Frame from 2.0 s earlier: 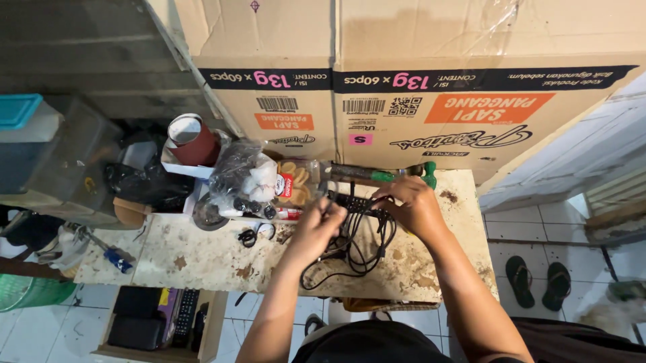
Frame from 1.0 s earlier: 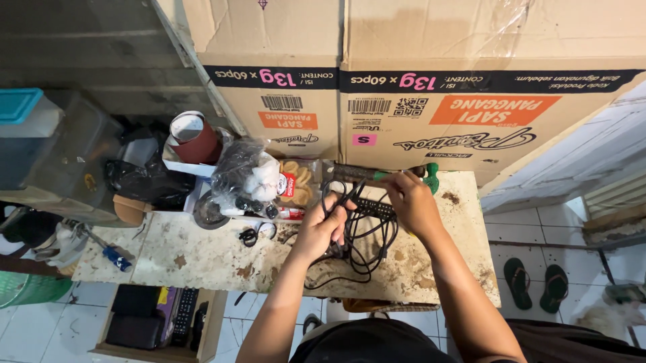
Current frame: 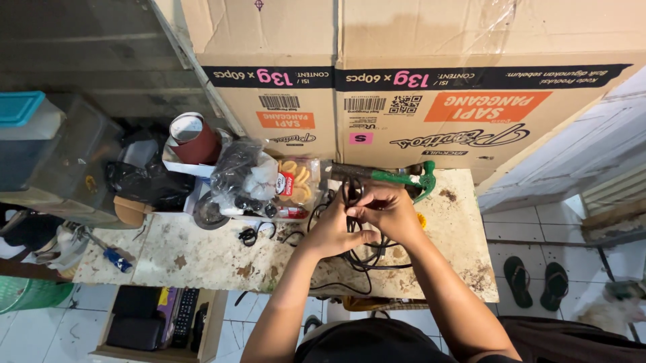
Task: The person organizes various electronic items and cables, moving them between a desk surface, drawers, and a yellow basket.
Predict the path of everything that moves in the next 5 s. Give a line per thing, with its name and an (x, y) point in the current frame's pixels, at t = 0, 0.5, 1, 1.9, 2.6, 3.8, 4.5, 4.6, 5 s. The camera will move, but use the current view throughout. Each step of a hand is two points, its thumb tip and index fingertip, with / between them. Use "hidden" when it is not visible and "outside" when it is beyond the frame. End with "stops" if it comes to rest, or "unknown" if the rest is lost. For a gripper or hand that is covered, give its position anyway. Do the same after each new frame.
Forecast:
black power cable: (352, 207) (318, 210) (308, 226) (339, 221) (351, 228) (308, 214) (323, 223) (326, 227) (322, 229)
left hand: (376, 235)/(364, 190) (314, 182)/(320, 178) (285, 186)/(315, 196) (350, 228)/(350, 231) (366, 229)/(366, 230) (311, 198)/(321, 223) (339, 221)/(340, 224) (340, 225)/(341, 227) (337, 223)/(332, 232)
right hand: (353, 208)/(357, 207) (376, 257)/(368, 234) (382, 249)/(389, 246) (354, 207)/(354, 199) (334, 204)/(327, 196) (355, 235)/(345, 231) (348, 237)/(347, 213) (347, 235)/(353, 204) (354, 215)/(349, 214)

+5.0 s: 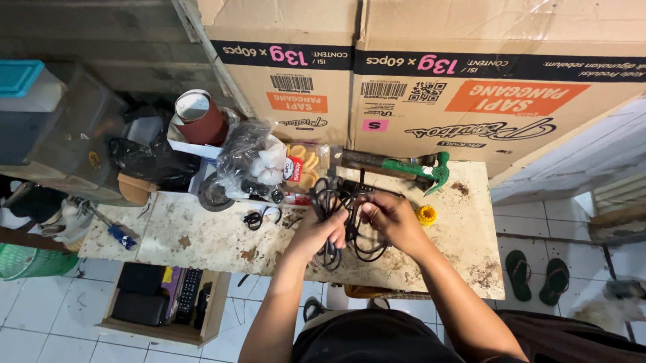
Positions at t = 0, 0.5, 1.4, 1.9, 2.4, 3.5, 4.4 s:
black power cable: (329, 217) (347, 219) (308, 216) (309, 228) (310, 237) (242, 263) (301, 206)
black velcro cable tie: (294, 223) (294, 223) (294, 223) (294, 223) (294, 223) (246, 222) (276, 222)
left hand: (345, 211)/(339, 221) (372, 229)/(373, 216) (319, 207)/(330, 207) (324, 217)/(330, 216) (318, 221)/(322, 228) (256, 273)/(260, 272) (316, 217)/(320, 221)
right hand: (363, 205)/(358, 203) (352, 214)/(352, 208) (352, 244)/(347, 223) (351, 252)/(351, 210) (334, 254)/(327, 243) (292, 230)/(285, 219) (323, 232)/(330, 211)

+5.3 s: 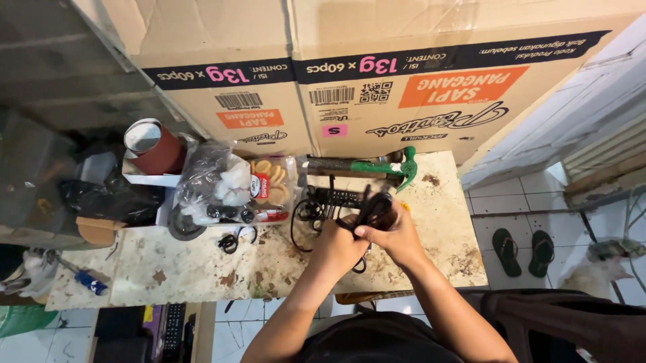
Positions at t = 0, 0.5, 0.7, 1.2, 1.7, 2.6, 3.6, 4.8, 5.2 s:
black power cable: (371, 214) (379, 200) (379, 198) (370, 197) (374, 193) (365, 206) (321, 227) outside outside
left hand: (367, 228)/(369, 218) (376, 217)/(350, 184) (371, 216)/(365, 184) (367, 213)/(360, 187) (363, 210)/(358, 184) (365, 216)/(369, 221) (311, 241)/(321, 229) outside outside
right hand: (362, 229)/(367, 206) (366, 206)/(366, 211) (364, 204)/(366, 208) (368, 206)/(365, 197) (365, 203)/(364, 205) (368, 212)/(375, 213) (321, 242)/(322, 234) outside outside

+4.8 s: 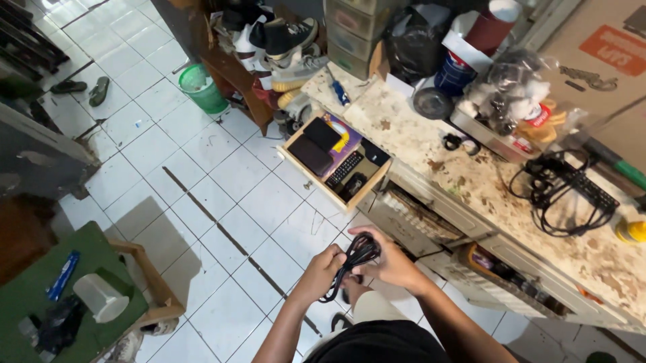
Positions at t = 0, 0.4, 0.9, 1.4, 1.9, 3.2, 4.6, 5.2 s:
black power cable: (353, 259) (335, 207) (329, 149) (333, 130) hidden hidden hidden hidden
black cable with small plug: (560, 199) (560, 199) (560, 199) (560, 199) (560, 199) (560, 199) (606, 192) outside
left hand: (344, 253)/(345, 263) (330, 199)/(327, 206) (316, 133)/(320, 142) (323, 123)/(325, 120) (329, 117)/(333, 113) (399, 216)/(404, 221) (567, 187)/(572, 190) outside
right hand: (357, 273)/(352, 234) (343, 208)/(342, 191) (355, 149)/(356, 153) (357, 133)/(359, 136) (358, 130)/(362, 128) (401, 222)/(403, 214) (630, 206)/(624, 205) outside

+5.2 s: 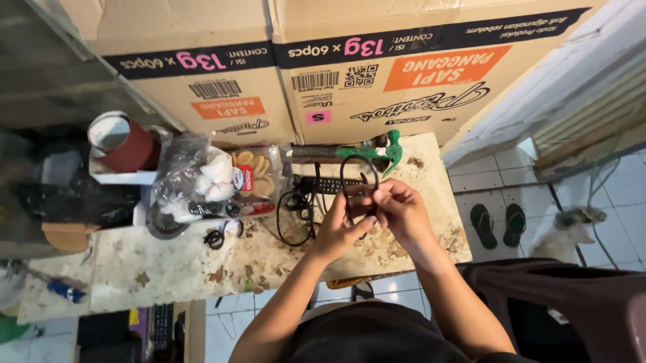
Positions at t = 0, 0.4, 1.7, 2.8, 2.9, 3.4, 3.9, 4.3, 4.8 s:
black cable with small plug: (353, 192) (333, 226) (323, 233) (262, 246) (268, 248) (303, 237) (289, 241) (295, 246) (313, 239)
left hand: (373, 221)/(366, 189) (361, 223)/(360, 213) (341, 252)/(330, 233) (279, 243)/(275, 233) (295, 247)/(277, 226) (327, 248)/(313, 240) (292, 229)/(296, 239) (287, 226)/(289, 240) (334, 250)/(326, 248)
right hand: (380, 192)/(377, 193) (369, 224)/(366, 220) (345, 209)/(337, 210) (313, 230)/(304, 227) (312, 236)/(304, 231) (319, 257)/(315, 247) (351, 218)/(344, 208) (339, 228)/(325, 223) (330, 231)/(323, 213)

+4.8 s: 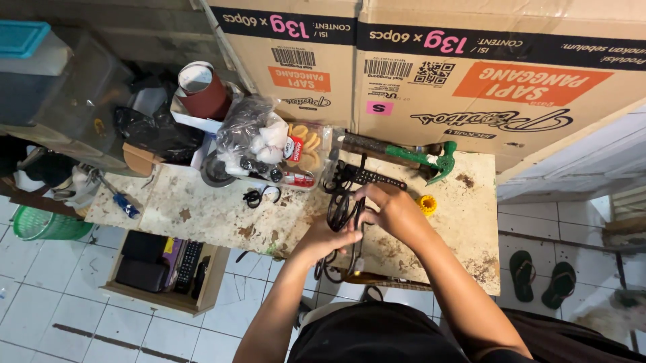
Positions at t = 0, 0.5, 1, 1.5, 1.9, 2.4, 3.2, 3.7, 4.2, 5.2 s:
black cable with small plug: (341, 220) (331, 220) (334, 228) (341, 235) (332, 233) (307, 228) (329, 209) (349, 208) (382, 225) (403, 223)
black velcro cable tie: (367, 214) (367, 214) (367, 214) (367, 214) (367, 214) (369, 215) (355, 230) (377, 222) (399, 235) hidden
left hand: (358, 235)/(351, 232) (339, 224)/(342, 220) (355, 233)/(350, 232) (358, 250)/(355, 246) (344, 241)/(342, 248) (321, 227)/(323, 230) (349, 208)/(352, 213) (371, 211)/(369, 216) (399, 235)/(397, 240) (414, 247)/(403, 239)
right hand: (359, 215)/(357, 195) (367, 200)/(361, 190) (342, 205)/(332, 187) (318, 212)/(334, 220) (326, 207)/(329, 217) (365, 228)/(371, 218) (365, 244)/(371, 240) (381, 229)/(377, 224) (401, 230)/(393, 235) (399, 201)/(415, 198)

